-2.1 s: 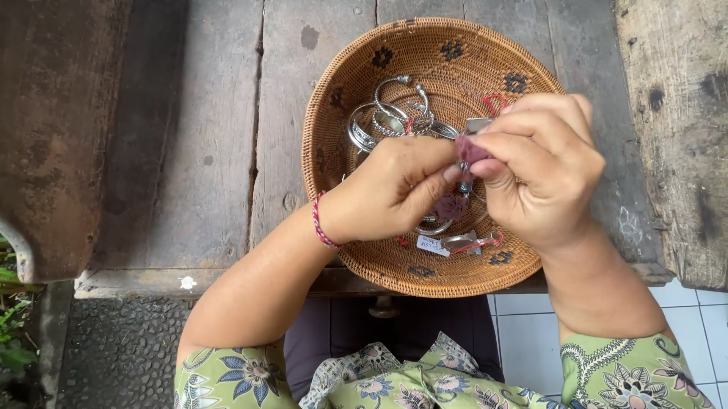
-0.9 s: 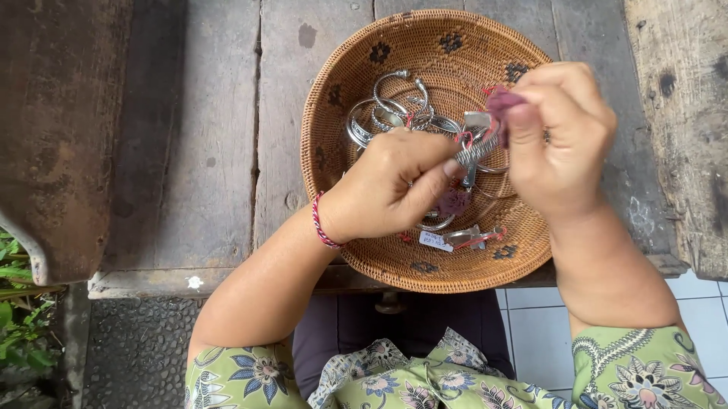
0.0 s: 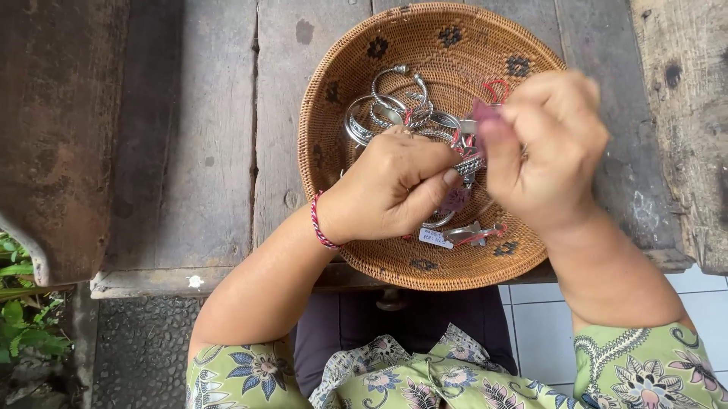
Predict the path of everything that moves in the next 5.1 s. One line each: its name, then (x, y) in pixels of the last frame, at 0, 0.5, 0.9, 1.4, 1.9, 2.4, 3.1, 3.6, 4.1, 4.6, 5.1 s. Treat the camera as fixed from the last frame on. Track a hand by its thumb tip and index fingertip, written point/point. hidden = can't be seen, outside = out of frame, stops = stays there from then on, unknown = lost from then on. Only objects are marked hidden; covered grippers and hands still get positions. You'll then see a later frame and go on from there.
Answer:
wide patterned silver cuff bracelet: (469, 166) (459, 163) (452, 154) (453, 154) (458, 163) (453, 164) (472, 160) (462, 165) (457, 154) hidden hidden
small purple polishing cloth: (485, 117) (477, 142) (462, 140) (467, 146) (481, 145) (467, 147) (505, 107) (481, 133) (471, 146) (446, 152) (456, 141)
left hand: (456, 173)/(426, 187) (446, 163)/(433, 189) (448, 158)/(424, 175) (445, 157)/(437, 177) (442, 162)/(438, 190) (446, 162)/(435, 190) (445, 163)/(444, 185) (446, 164)/(442, 189) (446, 159)/(449, 175) (435, 151)/(419, 179) (447, 154)/(430, 175)
right hand: (492, 123)/(505, 123) (479, 153)/(475, 141) (460, 161)/(465, 128) (469, 155)/(456, 123) (490, 158)/(485, 134) (470, 163)/(472, 143) (511, 118)/(490, 108) (487, 148)/(478, 124) (464, 150)/(458, 128) (445, 166)/(435, 132) (454, 155)/(443, 128)

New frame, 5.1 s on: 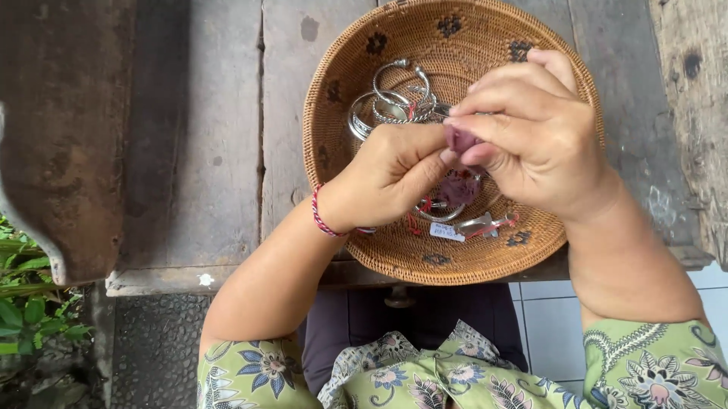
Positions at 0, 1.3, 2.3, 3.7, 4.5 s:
wide patterned silver cuff bracelet: hidden (473, 145) (457, 165) (456, 159) (468, 159)
small purple polishing cloth: (462, 140) (501, 121) (471, 149) (482, 156) (487, 141)
left hand: (453, 153)/(436, 174) (450, 158)/(468, 154) (455, 172)/(441, 179) (452, 167)/(465, 179) (462, 174)/(442, 186)
right hand: (460, 154)/(449, 127) (493, 129)/(489, 116) (470, 166)/(481, 145) (486, 178)/(470, 136) (493, 158)/(473, 122)

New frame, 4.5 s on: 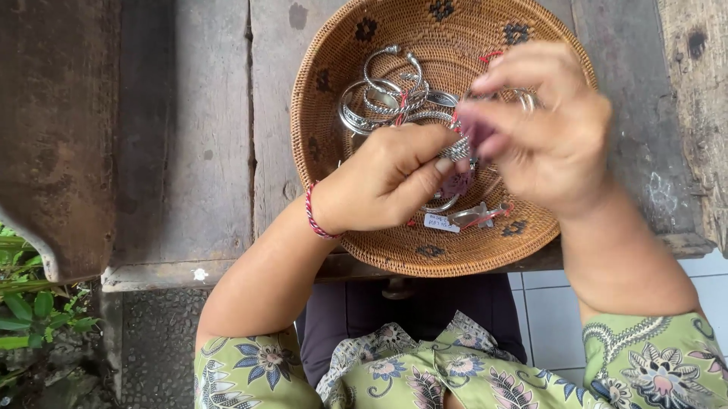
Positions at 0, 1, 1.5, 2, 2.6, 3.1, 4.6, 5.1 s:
wide patterned silver cuff bracelet: (456, 149) (460, 151) (446, 148) (452, 72) (448, 127) (464, 115) (469, 150) (475, 147)
small purple polishing cloth: (475, 130) (488, 131) (492, 130) (504, 93) (530, 83) (500, 109) (492, 130) (506, 115)
left hand: (450, 164)/(431, 177) (450, 168)/(456, 171) (425, 153)/(441, 163) (435, 127)/(421, 126) (441, 144)/(419, 164) (444, 132)/(456, 92) (451, 160)/(469, 152) (448, 165)/(459, 162)
right hand: (481, 147)/(462, 110) (484, 144)/(470, 110) (496, 142)/(476, 135) (502, 108)/(491, 122) (528, 97)/(510, 94) (508, 113)/(491, 138) (497, 137)/(495, 118) (500, 126)/(508, 113)

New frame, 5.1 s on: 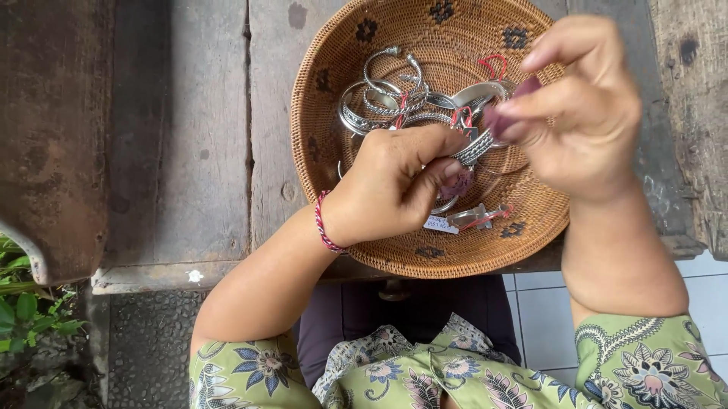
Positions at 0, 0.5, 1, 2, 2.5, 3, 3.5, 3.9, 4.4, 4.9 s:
wide patterned silver cuff bracelet: (475, 148) (470, 145) (469, 156) (467, 156) (476, 159) (471, 167) (480, 170) (475, 165) (468, 160) hidden
small purple polishing cloth: (506, 116) (475, 159) (498, 133) (500, 135) (516, 133) (492, 153) (506, 131) (471, 187) (502, 130) (470, 177)
left hand: (448, 165)/(460, 162) (442, 167)/(464, 167) (445, 169)/(462, 165) (447, 166)/(458, 166) (464, 182)/(470, 175) (470, 190)/(447, 192) (470, 192)/(437, 198) (454, 193)/(449, 204) (462, 178)/(418, 190) (461, 180)/(434, 195)
right hand: (501, 126)/(508, 114) (485, 126)/(474, 157) (486, 129)/(498, 138) (489, 143)/(494, 140) (521, 139)/(520, 124) (491, 152)/(490, 153) (507, 145)/(512, 133) (472, 198)/(468, 185) (510, 140)/(506, 129) (475, 193)/(474, 175)

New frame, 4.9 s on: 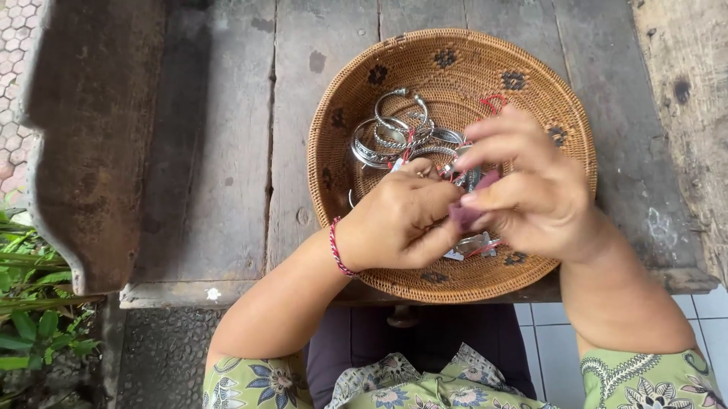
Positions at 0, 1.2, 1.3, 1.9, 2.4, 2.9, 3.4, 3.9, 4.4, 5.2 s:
small purple polishing cloth: (469, 208) (494, 179) (466, 205) (467, 201) (483, 181) (490, 185) (480, 190) (491, 182) (499, 175) (492, 171)
left hand: (459, 211)/(435, 224) (466, 214)/(431, 222) (457, 211)/(433, 224) (457, 214)/(452, 227) (460, 214)/(431, 224) (463, 214)/(427, 222) (460, 212)/(434, 222) (460, 214)/(428, 221) (449, 210)/(456, 203) (464, 213)/(431, 220)
right hand: (474, 223)/(473, 206) (490, 185)/(492, 179) (471, 218)/(467, 202) (470, 207)/(477, 198) (489, 195)/(489, 181) (484, 202)/(493, 185) (477, 206)/(485, 185) (485, 200)/(489, 178) (501, 184)/(494, 173) (489, 188)/(493, 174)

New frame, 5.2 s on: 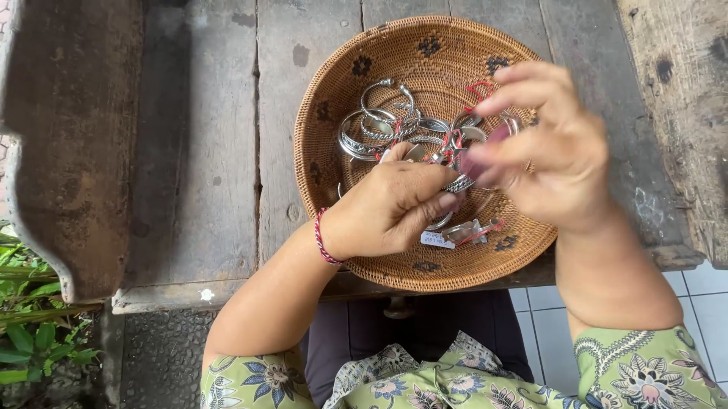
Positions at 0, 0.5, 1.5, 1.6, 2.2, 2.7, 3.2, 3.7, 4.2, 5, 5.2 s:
wide patterned silver cuff bracelet: (460, 183) (451, 186) (450, 188) (465, 183) (448, 188) (466, 186) (466, 181) (468, 186) (444, 171) (459, 190) (457, 184)
small purple polishing cloth: (478, 158) (470, 183) (466, 187) (494, 154) (459, 194) (499, 149) (500, 148) (492, 158) (464, 188) (471, 161) (493, 154)
left hand: (452, 201)/(420, 209) (449, 198)/(426, 212) (448, 201)/(434, 211) (448, 202)/(426, 213) (446, 199)/(417, 213) (441, 206)/(446, 205) (448, 202)/(460, 205) (454, 205)/(453, 210) (441, 201)/(449, 214) (445, 198)/(428, 205) (440, 192)/(431, 199)
right hand: (475, 175)/(478, 160) (477, 157)/(470, 178) (475, 160)/(468, 181) (498, 161)/(497, 151) (467, 179)/(462, 188) (507, 158)/(496, 148) (502, 158)/(499, 142) (493, 168)/(494, 156) (464, 182)/(464, 187) (479, 167)/(468, 174) (510, 144)/(473, 149)

